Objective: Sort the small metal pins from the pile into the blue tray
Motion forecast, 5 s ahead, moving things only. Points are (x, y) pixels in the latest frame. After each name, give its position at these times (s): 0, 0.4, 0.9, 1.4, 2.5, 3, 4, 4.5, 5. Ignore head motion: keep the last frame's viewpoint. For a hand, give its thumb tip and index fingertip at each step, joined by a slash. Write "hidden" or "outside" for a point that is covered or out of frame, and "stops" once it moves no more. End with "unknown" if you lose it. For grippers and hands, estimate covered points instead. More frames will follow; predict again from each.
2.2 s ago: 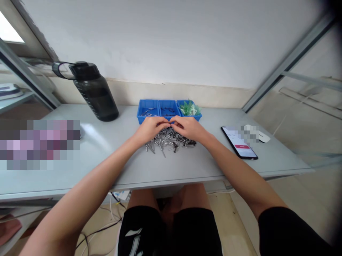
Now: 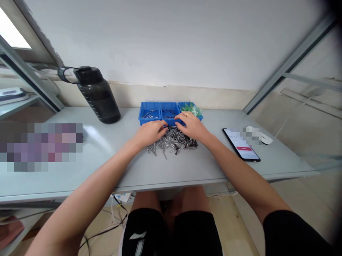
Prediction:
left hand: (167, 128)/(168, 127) (167, 130)/(167, 131) (166, 131)/(167, 132) (164, 135)/(165, 138) (168, 132)/(168, 130) (168, 131)/(167, 132) (167, 127)/(167, 127) stops
right hand: (177, 123)/(174, 120) (173, 123)/(174, 118) (177, 124)/(175, 117) (173, 133)/(170, 131) (175, 131)/(174, 132) (172, 131)/(170, 133) (174, 126)/(170, 125) stops

